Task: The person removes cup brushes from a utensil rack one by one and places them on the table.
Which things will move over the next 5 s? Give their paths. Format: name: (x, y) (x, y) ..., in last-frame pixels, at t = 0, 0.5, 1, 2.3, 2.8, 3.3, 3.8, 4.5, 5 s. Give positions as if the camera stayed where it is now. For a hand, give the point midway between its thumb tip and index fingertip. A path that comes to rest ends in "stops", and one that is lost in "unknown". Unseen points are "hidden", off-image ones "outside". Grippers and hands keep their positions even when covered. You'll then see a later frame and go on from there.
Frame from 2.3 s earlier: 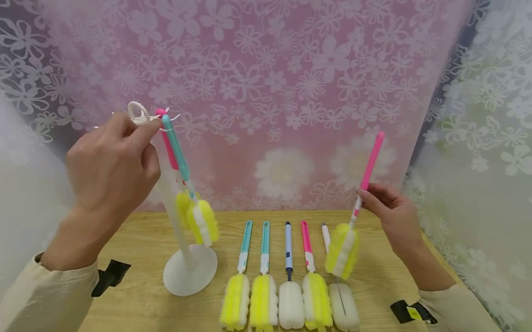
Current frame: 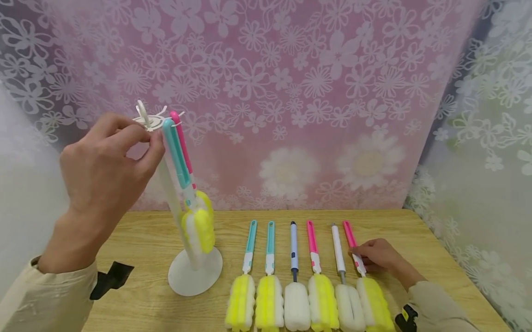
teal-handled yellow sponge brush: (188, 190) (188, 190) (188, 190) (178, 192) (199, 191) (274, 178) (364, 180) (411, 253) (390, 266)
left hand: (159, 140) (159, 139) (158, 133) (164, 136) (164, 136) (160, 126) (170, 123) stops
right hand: (357, 251) (368, 244) (318, 213) (182, 179) (207, 178) (280, 161) (370, 167) (411, 229) (387, 247)

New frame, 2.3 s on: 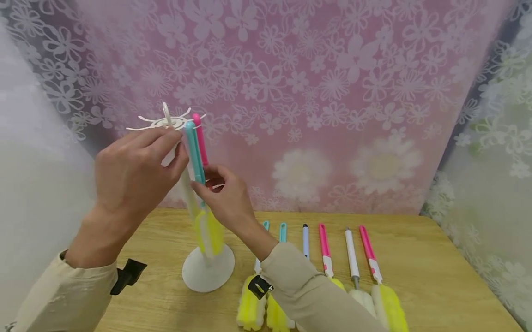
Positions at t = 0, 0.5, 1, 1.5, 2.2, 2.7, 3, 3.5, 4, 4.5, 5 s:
teal-handled yellow sponge brush: (201, 189) (221, 189) (291, 178) (380, 184) (429, 260) (406, 273) (402, 276) stops
left hand: (188, 136) (188, 136) (184, 126) (193, 124) (190, 126) (192, 127) (193, 126) (194, 126) (198, 130) (191, 128) (184, 132)
right hand: (201, 178) (225, 177) (296, 163) (387, 170) (429, 235) (402, 253) (396, 260) (398, 260) (400, 235) (357, 216) (298, 202)

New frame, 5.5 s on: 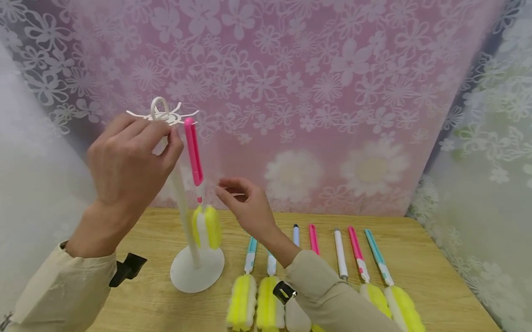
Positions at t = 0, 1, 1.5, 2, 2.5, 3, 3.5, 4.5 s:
pink-handled yellow sponge brush: (199, 185) (206, 180) (275, 171) (399, 178) (448, 227) (434, 266) (422, 272) (423, 271)
white utensil rack with rotating hooks: (183, 203) (182, 200) (187, 201) (191, 201) stops
left hand: (176, 130) (177, 130) (180, 129) (185, 129) (182, 131) (183, 132) (185, 135) (189, 138)
right hand: (224, 187) (209, 178) (275, 169) (394, 175) (445, 216) (425, 247) (412, 257) unknown

